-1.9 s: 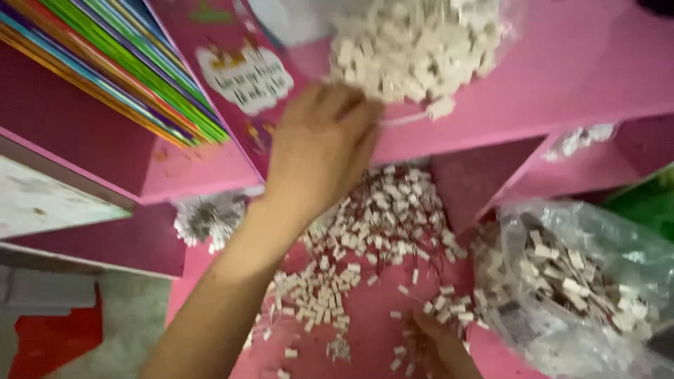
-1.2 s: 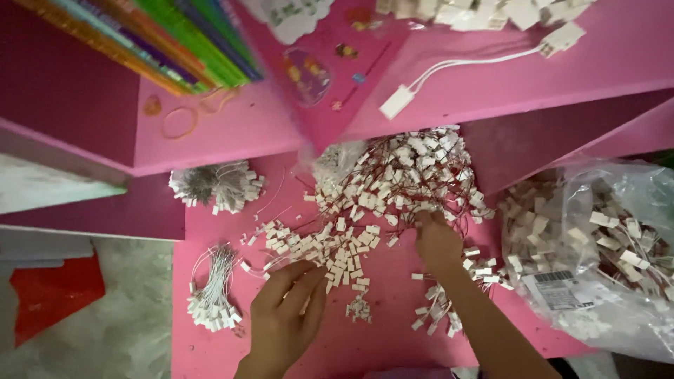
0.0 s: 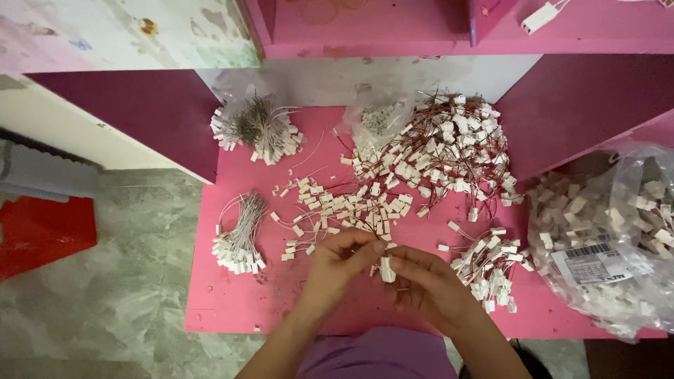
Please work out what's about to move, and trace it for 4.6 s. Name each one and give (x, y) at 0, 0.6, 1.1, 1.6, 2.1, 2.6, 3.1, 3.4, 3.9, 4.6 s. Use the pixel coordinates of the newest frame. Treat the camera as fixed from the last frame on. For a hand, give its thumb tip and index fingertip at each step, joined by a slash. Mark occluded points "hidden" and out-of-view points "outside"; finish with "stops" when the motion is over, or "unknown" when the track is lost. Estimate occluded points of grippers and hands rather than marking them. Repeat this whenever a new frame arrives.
red wire lead with white plug: (386, 266) (384, 289) (387, 311) (383, 315) (367, 318) (339, 273) hidden hidden hidden hidden
cream plastic connector housing: hidden hidden hidden hidden hidden hidden (380, 243) (388, 255) (390, 260) (382, 268)
left hand: (378, 249)/(382, 249) (387, 263)/(387, 263) (384, 268)/(389, 267) (390, 270)/(397, 271) (387, 270)/(394, 276) (351, 267)/(357, 271) (355, 277)/(355, 284) (367, 281)/(362, 286) (371, 282)/(365, 287) (375, 275)/(371, 283)
right hand: (399, 262)/(382, 259) (407, 246)/(399, 241) (413, 250)/(407, 260) (411, 251)/(410, 265) (404, 250)/(400, 261) (382, 252)/(382, 246) (383, 246)/(373, 237) (397, 249)/(385, 245) (399, 247)/(389, 248) (387, 257)/(379, 253)

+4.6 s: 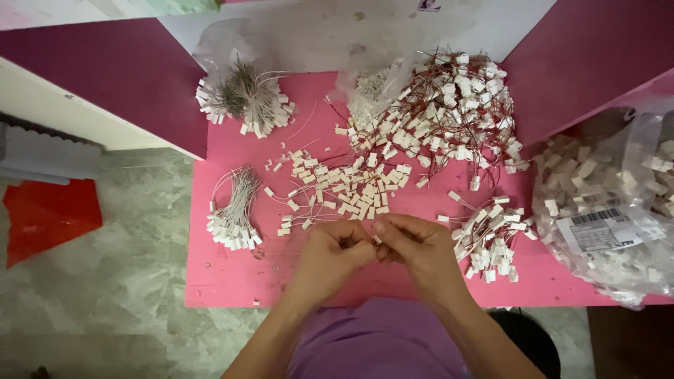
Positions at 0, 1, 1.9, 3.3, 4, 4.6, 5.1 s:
red wire lead with white plug: hidden (375, 276) (382, 258) (380, 260) hidden hidden hidden
cream plastic connector housing: (377, 239) (402, 265) (401, 254) (382, 252) (383, 248) (397, 241) (393, 242)
tiny white plastic clip: hidden hidden (400, 234) (381, 239) (379, 239) (387, 241) hidden
left hand: (369, 247)/(366, 255) (372, 247)/(366, 240) (387, 242)/(392, 229) (373, 240)/(376, 238) (374, 246)/(378, 227) (385, 250)/(389, 231) (386, 251)/(388, 236)
right hand: (383, 228)/(374, 224) (405, 254)/(401, 258) (401, 239)/(387, 250) (392, 249)/(385, 253) (387, 236)/(381, 237) (408, 234)/(402, 236) (405, 235)/(402, 239)

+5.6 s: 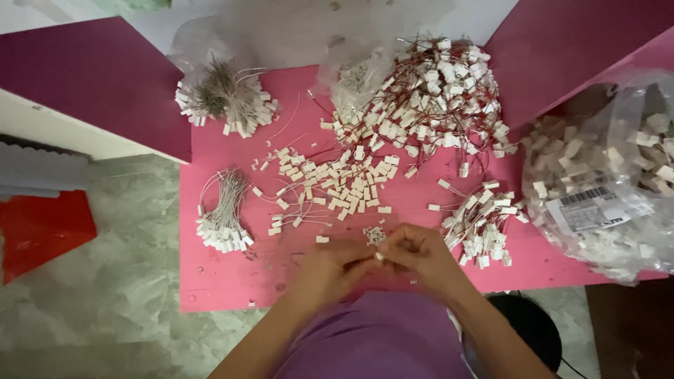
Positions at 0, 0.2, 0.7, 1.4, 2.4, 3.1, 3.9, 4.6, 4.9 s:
red wire lead with white plug: hidden (407, 249) (402, 220) (339, 285) (344, 314) (355, 274) hidden hidden hidden
cream plastic connector housing: (379, 256) (428, 244) (439, 227) (350, 254) (345, 297) (375, 244) (380, 235) (373, 231) (370, 233)
white wire lead with white plug: hidden hidden hidden (290, 228) (321, 252) (315, 305) (305, 313) (303, 319) (303, 322)
left hand: (374, 259)/(373, 245) (380, 266)/(379, 250) (314, 259)/(321, 246) (294, 232)/(284, 225) (313, 209)/(324, 205) (351, 246)/(363, 251) (346, 255)/(350, 265) (354, 266)/(352, 275) (350, 261)/(348, 270)
right hand: (385, 246)/(385, 250) (431, 227)/(425, 232) (448, 218)/(439, 219) (342, 237)/(341, 241) (332, 280)/(329, 280) (369, 221)/(362, 221) (385, 213)/(374, 230) (379, 212)/(369, 222) (375, 216)/(368, 222)

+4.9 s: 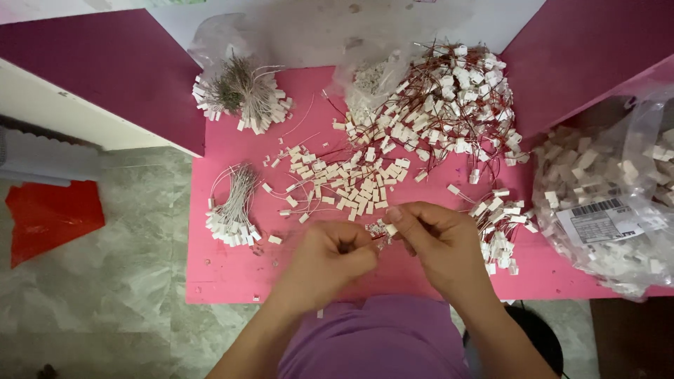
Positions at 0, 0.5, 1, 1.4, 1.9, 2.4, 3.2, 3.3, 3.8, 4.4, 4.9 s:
red wire lead with white plug: hidden hidden hidden hidden hidden hidden (383, 246) (386, 252) (388, 275) (386, 272) (382, 256)
cream plastic connector housing: (391, 230) (384, 236) (382, 242) (386, 241) (380, 239) (385, 233) (416, 234) (413, 233) (413, 229) (411, 236) (400, 243)
white wire lead with white plug: (320, 312) (322, 309) (326, 310) (319, 306) (321, 304) (341, 286) (365, 263) (366, 269) hidden hidden (382, 250)
tiny white plastic clip: hidden hidden hidden hidden hidden hidden (363, 228) (374, 213) (397, 229) (391, 229) (390, 231)
left hand: (370, 256)/(367, 265) (367, 252)/(368, 264) (373, 249)/(370, 260) (373, 245)/(376, 254) (367, 243)/(372, 250) (371, 236)/(375, 246) (362, 231)/(360, 224) (375, 223)/(374, 217) (398, 238)/(398, 220) (389, 235)/(391, 221) (381, 233)/(390, 213)
right hand: (397, 213)/(389, 218) (391, 222)/(384, 221) (387, 228)/(379, 231) (390, 226)/(381, 233) (388, 227)/(381, 231) (390, 218)/(380, 233) (425, 215)/(414, 227) (418, 215)/(405, 226) (421, 209)/(407, 228) (414, 215)/(407, 235) (400, 227)/(391, 233)

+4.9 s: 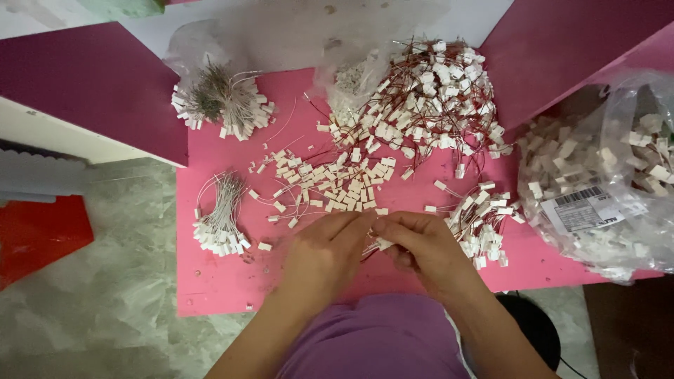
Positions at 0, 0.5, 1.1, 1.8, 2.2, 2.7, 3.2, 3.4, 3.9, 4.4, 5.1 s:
red wire lead with white plug: (368, 256) (362, 271) hidden hidden hidden hidden hidden hidden hidden hidden hidden
cream plastic connector housing: (384, 242) (387, 249) (382, 244) (375, 236) (371, 235) (374, 239) (514, 210) hidden hidden hidden hidden
red wire lead with white plug: hidden hidden hidden hidden hidden hidden hidden hidden (410, 173) (352, 206) (347, 283)
left hand: (363, 234)/(371, 213) (370, 237)/(374, 216) (366, 236)/(371, 223) (367, 244)/(372, 225) (350, 252)/(363, 228) (369, 246)/(374, 229) (358, 247)/(357, 222) (360, 250)/(361, 229) (366, 220)/(367, 210) (341, 199)/(350, 201) (347, 222)/(357, 223)
right hand: (383, 226)/(375, 233) (385, 232)/(375, 232) (388, 227)/(376, 231) (386, 223)/(381, 230) (387, 230)/(376, 226) (387, 232)/(376, 234) (496, 209)/(509, 207) (463, 172)/(470, 170) (402, 178)/(412, 176) (352, 219)/(358, 215) (374, 210)/(361, 204)

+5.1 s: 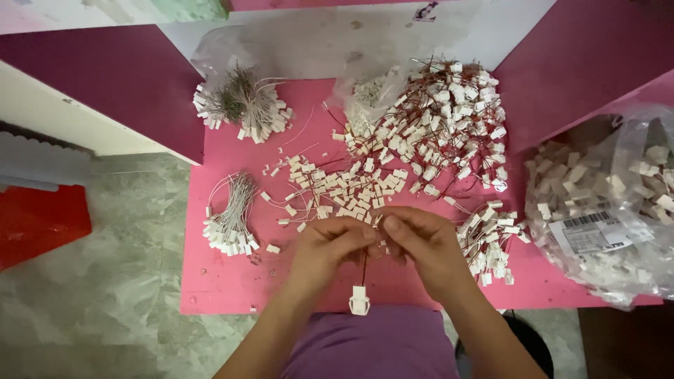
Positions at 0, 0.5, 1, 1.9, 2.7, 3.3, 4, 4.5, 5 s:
red wire lead with white plug: (360, 293) (335, 295) (371, 246) (351, 247) (323, 293) (333, 302) (323, 310) hidden hidden
cream plastic connector housing: hidden hidden hidden (393, 223) (391, 223) (394, 245) (388, 254) (383, 254) (392, 244)
left hand: (364, 231)/(372, 233) (365, 240)/(375, 245) (365, 245)/(373, 258) (342, 255)/(347, 261) (350, 256)/(354, 263) (363, 263)/(368, 273) (358, 270)/(359, 279) (366, 263)/(366, 273) (376, 253)/(374, 264)
right hand: (391, 222)/(378, 216) (388, 229)/(379, 232) (385, 240)/(376, 239) (407, 227)/(403, 215) (390, 227)/(396, 220) (401, 252)/(391, 236) (392, 262)/(380, 250) (383, 264)/(373, 253) (392, 254)/(381, 242)

